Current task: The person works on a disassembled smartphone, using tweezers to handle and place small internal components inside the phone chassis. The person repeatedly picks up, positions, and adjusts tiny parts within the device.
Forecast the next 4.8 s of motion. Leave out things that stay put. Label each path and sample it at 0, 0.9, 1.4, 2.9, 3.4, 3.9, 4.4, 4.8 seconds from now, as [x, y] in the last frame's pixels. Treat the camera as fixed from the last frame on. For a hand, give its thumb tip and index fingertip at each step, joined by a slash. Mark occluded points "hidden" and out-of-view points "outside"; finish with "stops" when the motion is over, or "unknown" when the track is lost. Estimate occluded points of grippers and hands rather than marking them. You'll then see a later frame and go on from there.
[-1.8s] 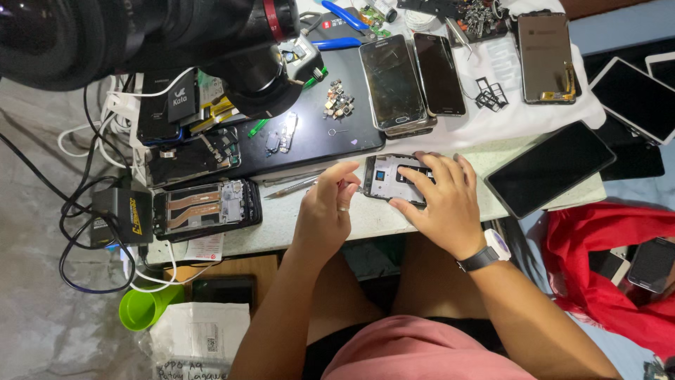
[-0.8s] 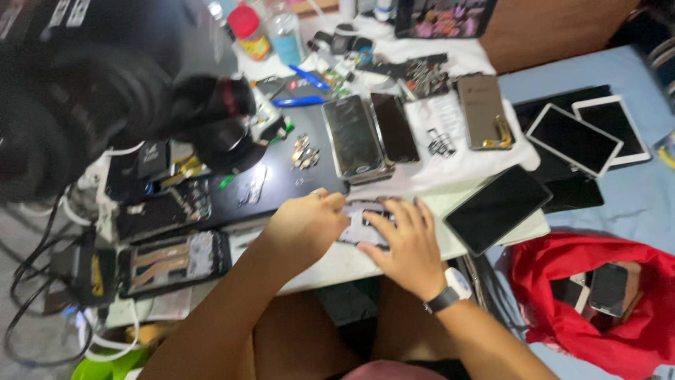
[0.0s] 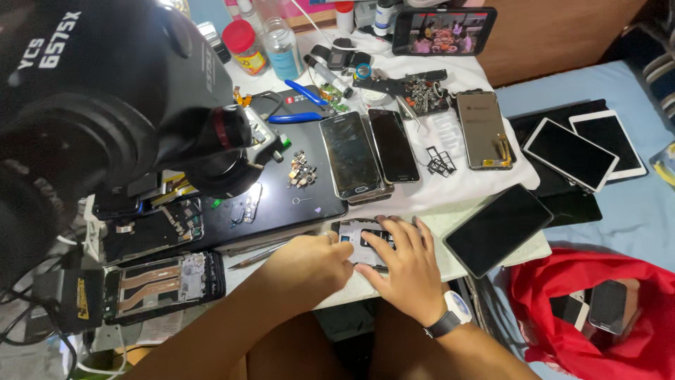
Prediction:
left hand: [328, 276]/[328, 272] [322, 258]/[316, 262] [317, 260]/[320, 260] [332, 258]/[340, 243] [325, 265]/[317, 260] [320, 274]/[314, 275] [341, 270]/[338, 265] [327, 266]/[324, 266]

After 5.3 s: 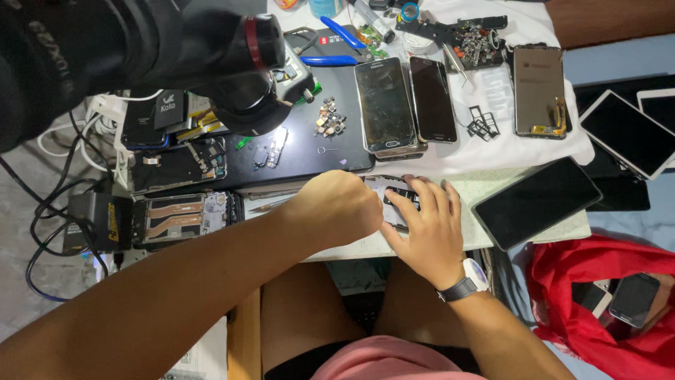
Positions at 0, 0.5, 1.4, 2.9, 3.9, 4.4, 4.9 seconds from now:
opened smartphone chassis with silver inner frame: [408, 205] [408, 203] [405, 210] [405, 210] [405, 210] [406, 209] [406, 241]
precision screwdriver with red cap: hidden hidden hidden [339, 209] [320, 199] [308, 202] [305, 197]
left hand: [354, 218]/[348, 217] [362, 206]/[365, 197] [352, 212]/[363, 198] [355, 211]/[328, 195] [336, 198]/[294, 187] [320, 200]/[281, 190] [306, 196]/[270, 185]
right hand: [383, 221]/[390, 191] [378, 220]/[392, 193] [359, 218]/[365, 206] [354, 221]/[357, 212] [352, 223]/[366, 218] [377, 218]/[390, 207] [401, 244]/[413, 221]

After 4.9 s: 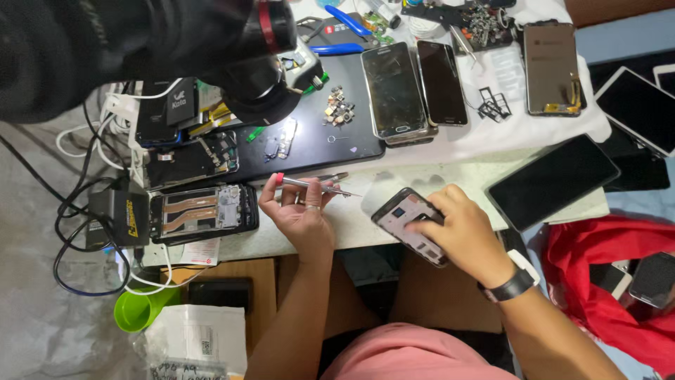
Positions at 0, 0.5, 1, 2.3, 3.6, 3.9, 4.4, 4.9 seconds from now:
opened smartphone chassis with silver inner frame: [418, 227] [428, 192] [430, 191] [417, 191] [419, 194] stops
precision screwdriver with red cap: [314, 186] [317, 188] [321, 188] [320, 190] [341, 175] [347, 178] [357, 182] [357, 177]
left hand: [315, 184]/[280, 175] [318, 186]/[283, 177] [320, 187]/[286, 174] [321, 188]/[287, 176] [347, 179]/[322, 169] [351, 183]/[329, 171] [361, 188]/[342, 176] [362, 184]/[341, 172]
right hand: [412, 229]/[424, 206] [444, 177]/[439, 165] [446, 177]/[441, 164] [426, 214]/[432, 183] [373, 224]/[387, 171] [373, 224]/[387, 175] stops

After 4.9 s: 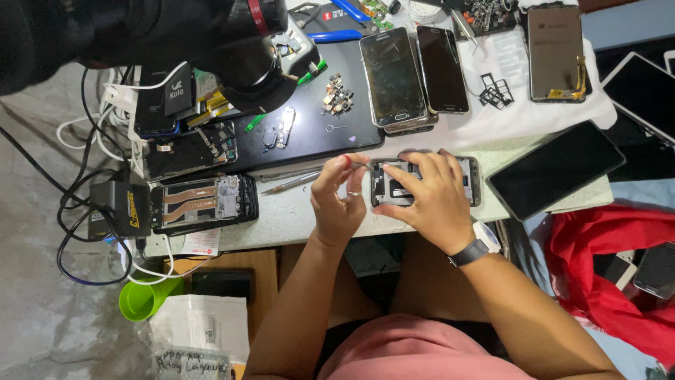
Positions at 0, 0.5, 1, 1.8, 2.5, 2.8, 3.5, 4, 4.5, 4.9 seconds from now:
precision screwdriver with red cap: [358, 165] [365, 159] [376, 153] [379, 153] [379, 148] [381, 151] [383, 147] stops
left hand: [363, 172]/[342, 160] [368, 160]/[355, 152] [375, 156]/[368, 141] [374, 155]/[376, 137] [375, 156]/[376, 134] [377, 153]/[373, 132] [379, 145]/[370, 135] [382, 147]/[374, 139] [382, 146]/[372, 136] [376, 147]/[370, 137]
right hand: [376, 213]/[387, 166] [376, 213]/[387, 168] [377, 212]/[387, 168] [375, 211]/[385, 169] [374, 213]/[385, 171] [372, 169]/[380, 148] [368, 158]/[383, 153] [371, 160]/[378, 149] stops

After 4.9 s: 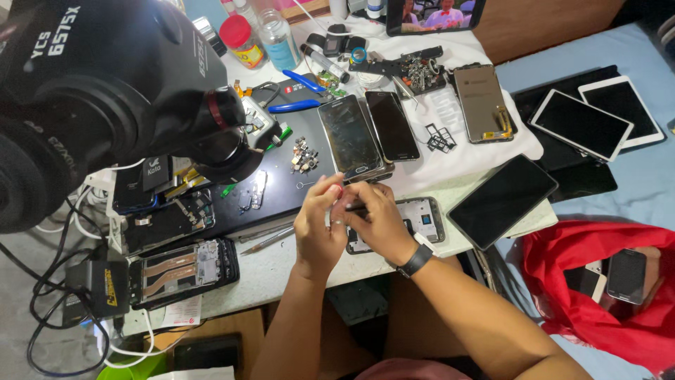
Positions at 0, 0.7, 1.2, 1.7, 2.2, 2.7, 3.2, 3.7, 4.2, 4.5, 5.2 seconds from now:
precision screwdriver with red cap: [347, 198] [348, 197] [346, 200] [339, 203] [336, 202] [318, 203] [313, 206] [319, 205] [334, 200] [338, 200] [345, 200]
left hand: [343, 202]/[335, 195] [348, 202]/[343, 190] [348, 202]/[336, 189] [343, 200]/[329, 190] [339, 200]/[326, 189] [318, 197]/[287, 188] [320, 203]/[289, 196] [323, 206]/[293, 196] [337, 204]/[321, 195] [341, 202]/[325, 193] [347, 201]/[337, 189]
right hand: [341, 214]/[346, 198] [366, 212]/[348, 183] [360, 205]/[351, 191] [362, 216]/[359, 204] [359, 215]/[358, 207] [358, 216]/[355, 208] [352, 220]/[361, 214] [365, 199]/[364, 200] [372, 196]/[364, 195] [371, 198]/[364, 195] [363, 207]/[354, 201]

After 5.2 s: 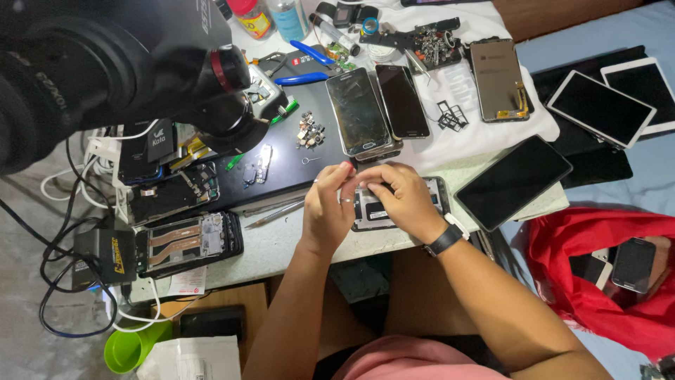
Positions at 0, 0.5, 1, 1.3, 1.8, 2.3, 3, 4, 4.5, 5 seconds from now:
precision screwdriver with red cap: [353, 175] [360, 177] [355, 179] [349, 184] [343, 186] [347, 183] [343, 185] [345, 182] [335, 187] [313, 185]
left hand: [355, 178]/[345, 164] [356, 180]/[355, 167] [350, 186]/[348, 163] [346, 183]/[341, 162] [347, 182]/[335, 162] [343, 187]/[341, 162] [342, 192]/[338, 166] [345, 191]/[339, 160] [339, 194]/[323, 164] [324, 183]/[289, 164]
right hand: [371, 185]/[362, 179] [358, 201]/[354, 186] [353, 201]/[355, 186] [352, 202]/[351, 184] [352, 203]/[349, 191] [353, 204]/[349, 194] [349, 206]/[344, 191] [353, 203]/[348, 189] stops

